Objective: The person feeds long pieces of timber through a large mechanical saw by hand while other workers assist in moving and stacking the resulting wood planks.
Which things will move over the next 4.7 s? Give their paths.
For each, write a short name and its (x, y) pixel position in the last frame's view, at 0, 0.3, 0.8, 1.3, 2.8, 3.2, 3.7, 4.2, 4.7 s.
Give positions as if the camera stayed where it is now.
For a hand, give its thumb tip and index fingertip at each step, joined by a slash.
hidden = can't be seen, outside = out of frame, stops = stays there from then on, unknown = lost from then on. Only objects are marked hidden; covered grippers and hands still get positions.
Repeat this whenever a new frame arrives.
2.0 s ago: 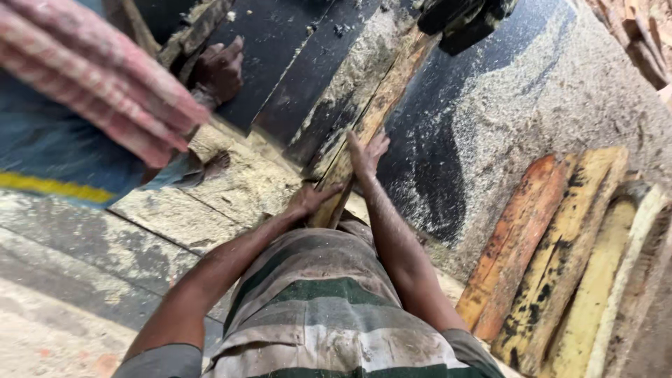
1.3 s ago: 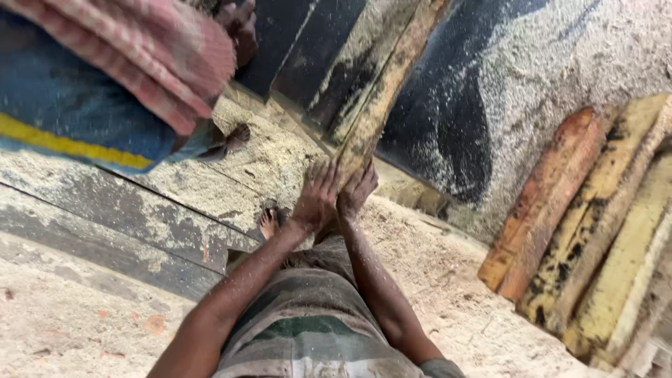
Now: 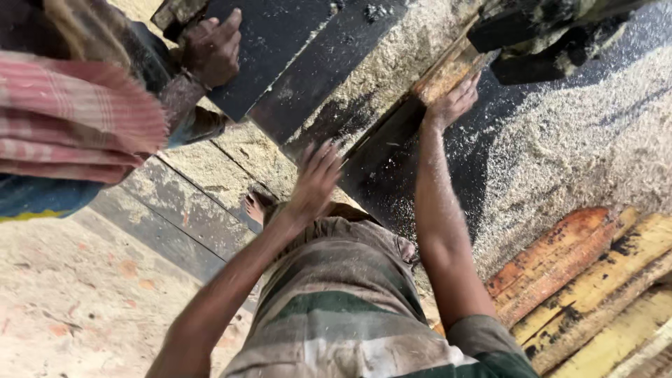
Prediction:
long tan plank with bark edge: (454, 71) (444, 35) (483, 70) (383, 182) (331, 154) (397, 105) (379, 76) (389, 50) (421, 64)
left hand: (329, 170)/(341, 154) (250, 216)/(246, 203) (168, 305)/(163, 312) (231, 258)/(229, 242) (239, 242)/(240, 227) (323, 214)/(318, 155) (329, 176)/(329, 128) (322, 117)/(336, 105) (347, 96)/(360, 78)
right hand: (468, 80)/(478, 71) (488, 28)/(492, 27) (397, 179)/(413, 171) (350, 205)/(390, 204) (305, 147)/(335, 154) (344, 125)/(384, 131) (351, 118)/(374, 112) (338, 130)/(364, 109) (375, 261)/(379, 250)

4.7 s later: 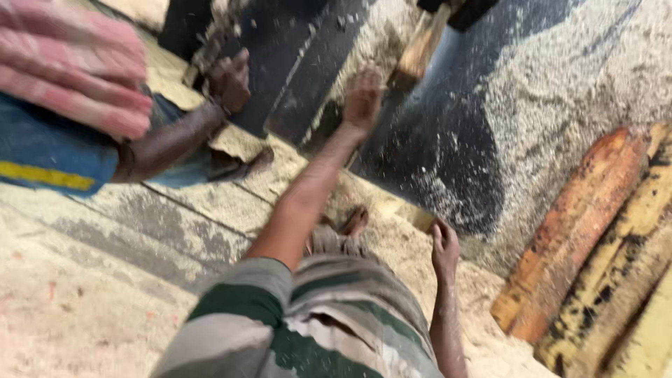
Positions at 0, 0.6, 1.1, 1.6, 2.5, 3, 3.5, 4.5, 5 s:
long tan plank with bark edge: (420, 47) (432, 57) (380, 169) (351, 229) (380, 275) outside hidden hidden hidden
pale yellow plank with flared end: (649, 341) (649, 341) (649, 341) (649, 341) (649, 341) (649, 341) (649, 341) (458, 354) (398, 277)
left hand: (368, 97)/(375, 79) (267, 291)/(252, 285) (332, 277)/(325, 249) (302, 343)/(289, 315) outside/(284, 347) outside outside/(360, 373) outside (332, 372)/(341, 357)
right hand: (435, 231)/(436, 223) (414, 253)/(415, 243) (347, 240)/(363, 225) (307, 303)/(322, 281) (370, 297)/(353, 283) outside outside outside (350, 335)/(403, 311)

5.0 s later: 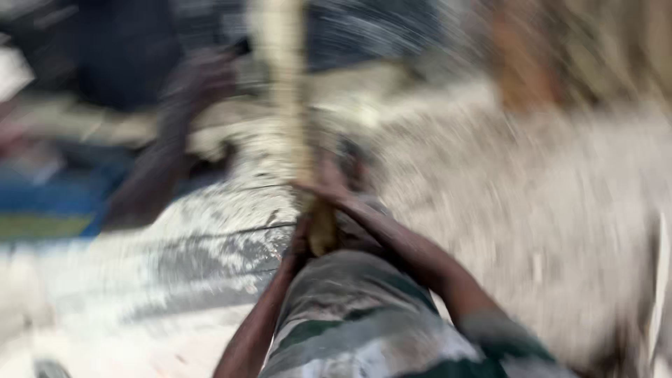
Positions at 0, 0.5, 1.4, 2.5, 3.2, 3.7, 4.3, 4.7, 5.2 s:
pale yellow plank with flared end: (292, 105) (289, 93) outside outside outside outside (270, 68) (251, 41) (222, 15)
left hand: (303, 219)/(314, 211) (314, 199)/(310, 180) (280, 39)/(229, 3) outside (239, 121)/(235, 120) (265, 154)/(258, 146) (315, 185)/(317, 187) (272, 148)/(276, 169) (243, 106)/(229, 113)
right hand: (278, 171)/(312, 127) (274, 162)/(301, 112) (244, 6)/outside outside outside outside (256, 84)/(290, 50) (245, 49)/(276, 23) (219, 5)/outside

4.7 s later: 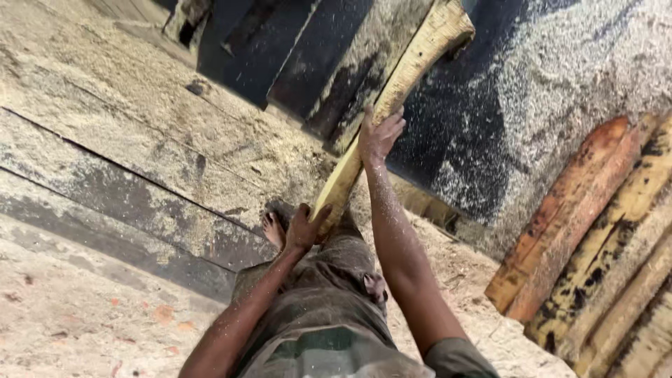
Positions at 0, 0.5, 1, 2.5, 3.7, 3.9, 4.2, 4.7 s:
pale yellow plank with flared end: (386, 105) (389, 74) (397, 74) (485, 47) (380, 83) (379, 63) (412, 56) (412, 60)
left hand: (331, 202)/(314, 211) (345, 161)/(321, 147) (340, 177)/(342, 155) (268, 264)/(260, 268) (324, 174)/(314, 185) (339, 152)/(321, 170) (348, 176)/(341, 149) (364, 161)/(358, 129)
right hand: (371, 97)/(409, 99) (388, 54)/(421, 53) (371, 144)/(378, 130) (456, 184)/(469, 175) (352, 108)/(375, 96) (364, 69)/(392, 58) (353, 115)/(380, 113) (369, 104)/(392, 104)

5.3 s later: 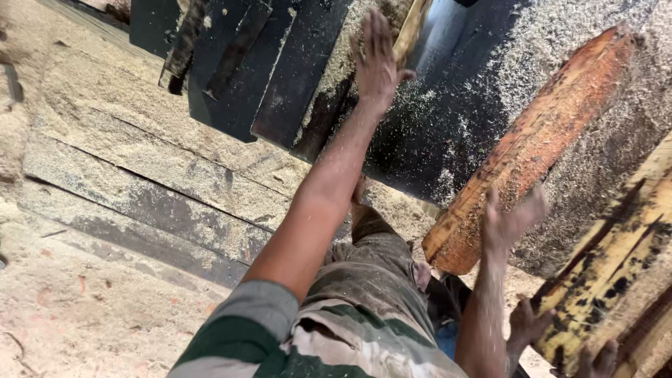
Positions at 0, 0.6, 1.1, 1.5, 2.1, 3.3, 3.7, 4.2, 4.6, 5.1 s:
reddish-orange split log: (530, 149) (525, 177) (445, 198) (362, 220) (372, 158) (431, 80) (442, 54) (446, 14) (464, 6) (469, 16)
left hand: (414, 74)/(381, 24) (451, 226)/(426, 202) (353, 259)/(343, 237) (323, 304)/(314, 279) (332, 246)/(320, 220) (406, 129)/(392, 92) (411, 130)/(396, 87) (394, 104)/(403, 76) (420, 59)/(428, 27) (332, 167)/(325, 149)
right hand: (488, 185)/(536, 180) (488, 245)/(462, 222) (395, 247)/(399, 231) (353, 270)/(363, 254) (363, 214)/(379, 200) (440, 93)/(449, 84) (444, 84)/(465, 79) (448, 62)/(470, 55) (478, 19)/(499, 15) outside

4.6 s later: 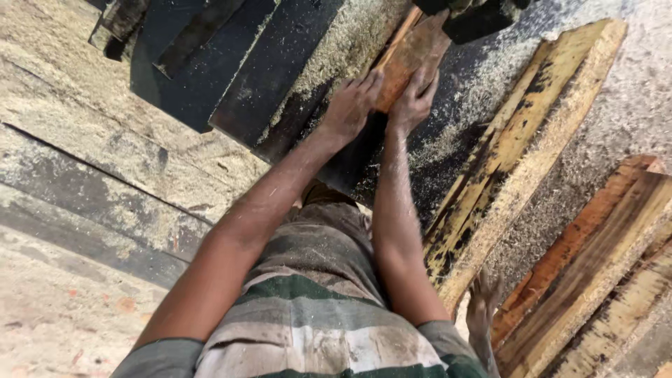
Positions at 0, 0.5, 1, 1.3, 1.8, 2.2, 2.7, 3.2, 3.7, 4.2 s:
reddish-orange split log: (412, 58) (415, 69) (417, 79) (419, 86) (392, 174) (327, 217) (348, 138) (370, 108) (364, 109) (389, 86)
left hand: (366, 94)/(378, 67) (265, 189)/(259, 169) (194, 268)/(190, 261) (203, 266)/(198, 251) (295, 269)/(290, 241) (267, 293)/(273, 274) (284, 243)/(273, 211) (345, 189)/(332, 121) (321, 194)/(312, 160) (344, 143)/(348, 111)
right hand: (421, 70)/(438, 68) (446, 18)/(475, 16) (329, 223)/(351, 201) (379, 209)/(379, 204) (352, 194)/(410, 186) (260, 287)/(325, 258) (273, 214)/(339, 189) (332, 136)/(394, 119) (363, 160)/(374, 144) (401, 117)/(400, 104)

